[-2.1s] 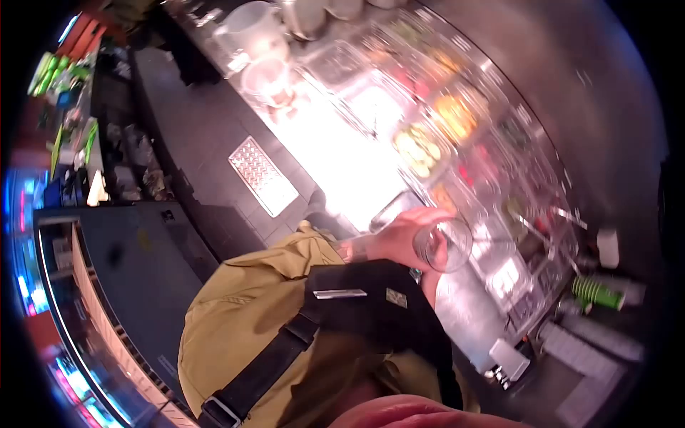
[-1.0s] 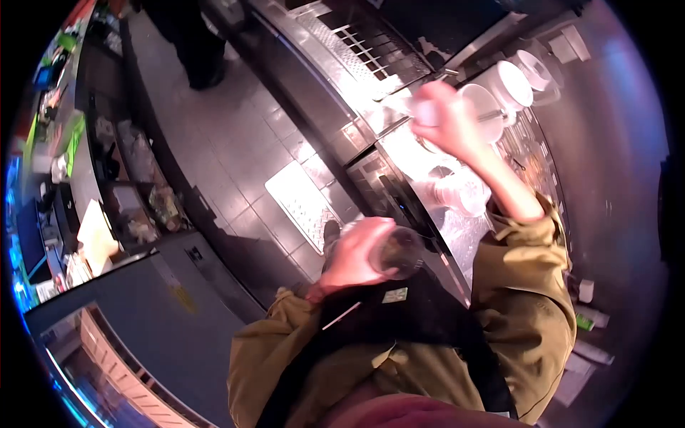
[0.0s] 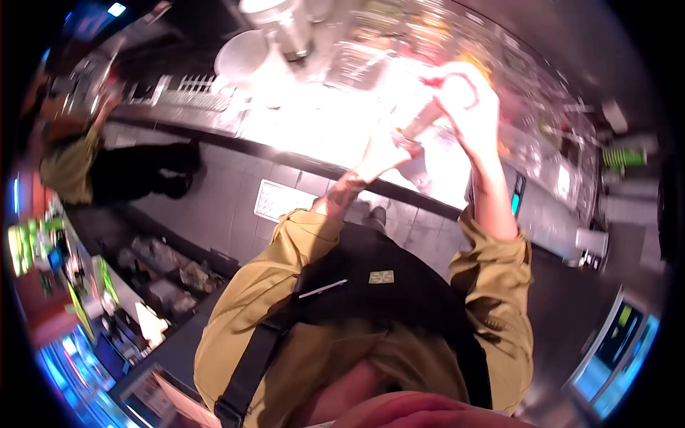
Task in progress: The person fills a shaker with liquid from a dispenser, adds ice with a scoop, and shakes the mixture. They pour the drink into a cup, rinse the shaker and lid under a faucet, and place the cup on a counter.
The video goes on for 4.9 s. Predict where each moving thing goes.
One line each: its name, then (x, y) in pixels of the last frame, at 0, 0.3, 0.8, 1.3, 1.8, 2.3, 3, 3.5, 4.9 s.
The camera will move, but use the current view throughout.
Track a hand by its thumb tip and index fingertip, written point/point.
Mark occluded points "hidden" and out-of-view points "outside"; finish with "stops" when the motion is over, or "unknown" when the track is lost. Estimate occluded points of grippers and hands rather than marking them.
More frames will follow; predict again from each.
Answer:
clear plastic shaker cup: (410, 134) (399, 133) stops
long white plastic muddler: (433, 109) (405, 116) (402, 120) (412, 132) (405, 129) (408, 130) (413, 133) (394, 113) (445, 106)
pull-out faucet sprayer with hose: hidden hidden (253, 56) (251, 47) (198, 88) (175, 68) (198, 64) (150, 66) hidden
left hand: (414, 156)/(394, 114) (210, 95)/(211, 90) (260, 38)/(260, 48) (257, 49)/(253, 53) (201, 90)/(201, 91) (183, 62)/(182, 70) (208, 62)/(200, 68) (162, 60)/(157, 48) (429, 119)/(428, 118)
right hand: (437, 91)/(439, 77) (467, 81)/(460, 81) (475, 109)/(458, 103) (489, 132)/(474, 124) (486, 131)/(472, 121) (487, 133)/(475, 122) (491, 140)/(479, 130) (447, 96)/(451, 93) (520, 79)/(506, 71)

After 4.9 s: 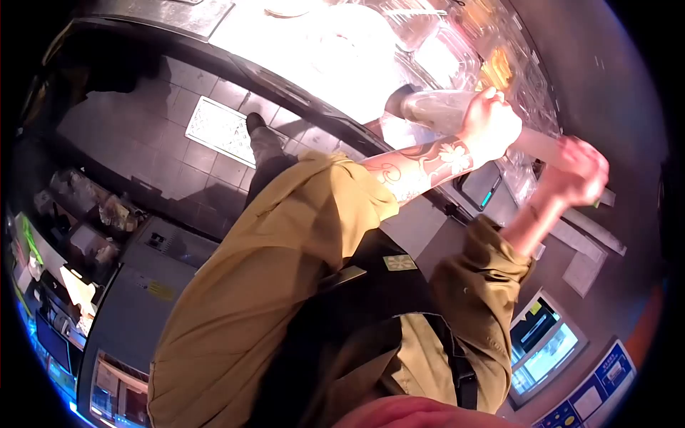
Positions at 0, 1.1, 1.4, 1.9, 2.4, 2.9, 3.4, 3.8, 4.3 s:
long white plastic muddler: (524, 139) (543, 145) (524, 138) (563, 171) (490, 122) (559, 159) (491, 121) (491, 117) (553, 157)
right hand: (599, 182)/(593, 166) (629, 184)/(618, 171) (594, 155)/(582, 143) (618, 239)/(612, 224) (597, 186)/(590, 169) (621, 212)/(615, 193) (594, 182)/(582, 174) (603, 179)/(590, 168) (634, 228)/(624, 212)

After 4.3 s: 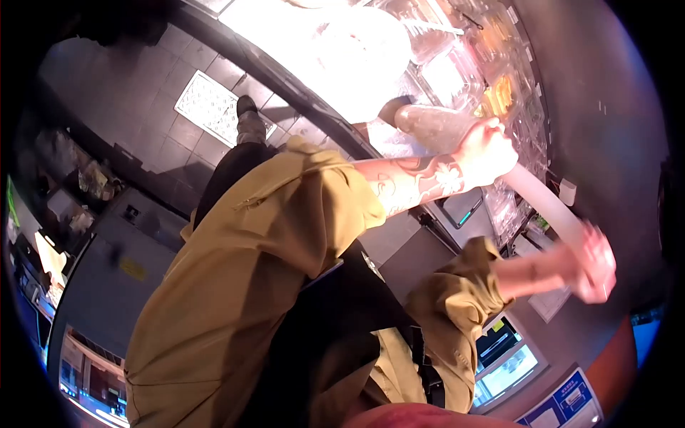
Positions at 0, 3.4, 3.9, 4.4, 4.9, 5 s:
long white plastic muddler: (541, 197) (532, 180) (491, 148) (542, 188) (513, 172) (519, 169)
right hand: (606, 275)/(599, 259) (597, 236)/(590, 222) (587, 209)/(578, 188) (605, 243)/(599, 227) (597, 240)/(594, 225) (594, 234)/(591, 218)

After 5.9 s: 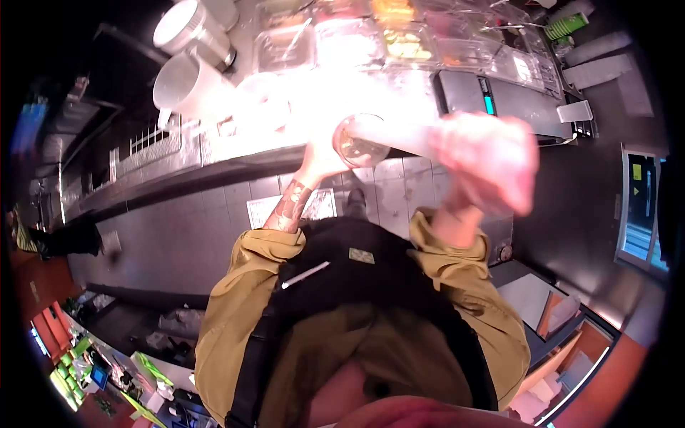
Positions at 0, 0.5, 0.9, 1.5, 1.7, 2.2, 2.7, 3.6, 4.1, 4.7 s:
clear plastic shaker cup: (361, 140) (156, 210) (108, 150) (96, 105) (101, 105) (108, 104) (124, 95) (130, 97) stops
long white plastic muddler: (412, 136) (287, 184) (83, 149) (38, 138) (42, 147) (86, 150) (95, 150) (107, 167) (128, 154) (129, 164)
pull-out faucet sprayer with hose: hidden hidden hidden (132, 90) (132, 90) (132, 90) (132, 90) (186, 77) (145, 103) (121, 161)
left hand: (364, 160)/(347, 115) (160, 218)/(135, 198) (111, 162)/(97, 148) (91, 112)/(89, 88) (97, 110)/(93, 86) (101, 108)/(99, 85) (124, 106)/(114, 90) (102, 141)/(106, 143) (120, 136)/(125, 138) (120, 140)/(123, 142)
right hand: (479, 173)/(462, 143) outside/(194, 427) (35, 160)/(41, 141) unknown

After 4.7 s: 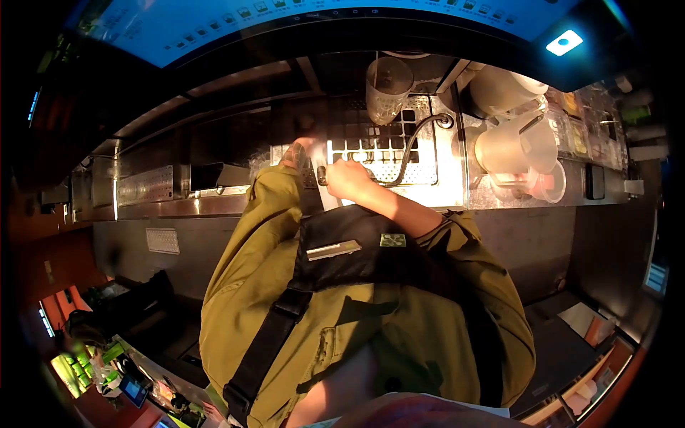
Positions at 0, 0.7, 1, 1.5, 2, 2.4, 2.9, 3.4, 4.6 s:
clear plastic shaker cup: (387, 90) (387, 90) (387, 90) (387, 90) (387, 90) (387, 90) (352, 104) (134, 186) (153, 184)
long white plastic muddler: (321, 177) (338, 178) (340, 178) (315, 187) (420, 157) (454, 155) (454, 155) hidden hidden
pull-out faucet sprayer with hose: (336, 174) (342, 170) (342, 156) (452, 151) (457, 100) (457, 100) (457, 100) hidden hidden
left hand: (305, 139)/(306, 141) (326, 145)/(323, 142) (329, 147)/(326, 142) (336, 167)/(326, 163) (427, 138)/(421, 132) (402, 135)/(379, 119) (370, 110)/(329, 91) (146, 185)/(124, 193) (149, 183)/(141, 187)
right hand: (336, 184)/(337, 182) (337, 186)/(343, 183) (327, 179)/(340, 173) (438, 169)/(461, 159) (432, 211)/(449, 203) (441, 205)/(448, 200) (395, 188)/(396, 186) (200, 180)/(202, 179) (266, 157)/(270, 153)

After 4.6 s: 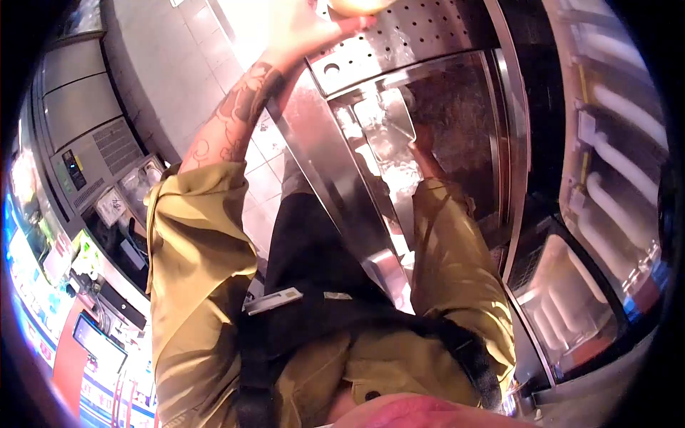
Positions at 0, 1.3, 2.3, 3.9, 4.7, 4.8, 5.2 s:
clear plastic shaker cup: (355, 5) outside outside outside outside stops
metal ice scoop: hidden (637, 125) hidden (523, 172) (460, 130) (456, 128) (443, 120)
right hand: (410, 141)/(417, 145) (639, 211)/(632, 193) (416, 150)/(420, 153) (528, 233)/(529, 241) unknown

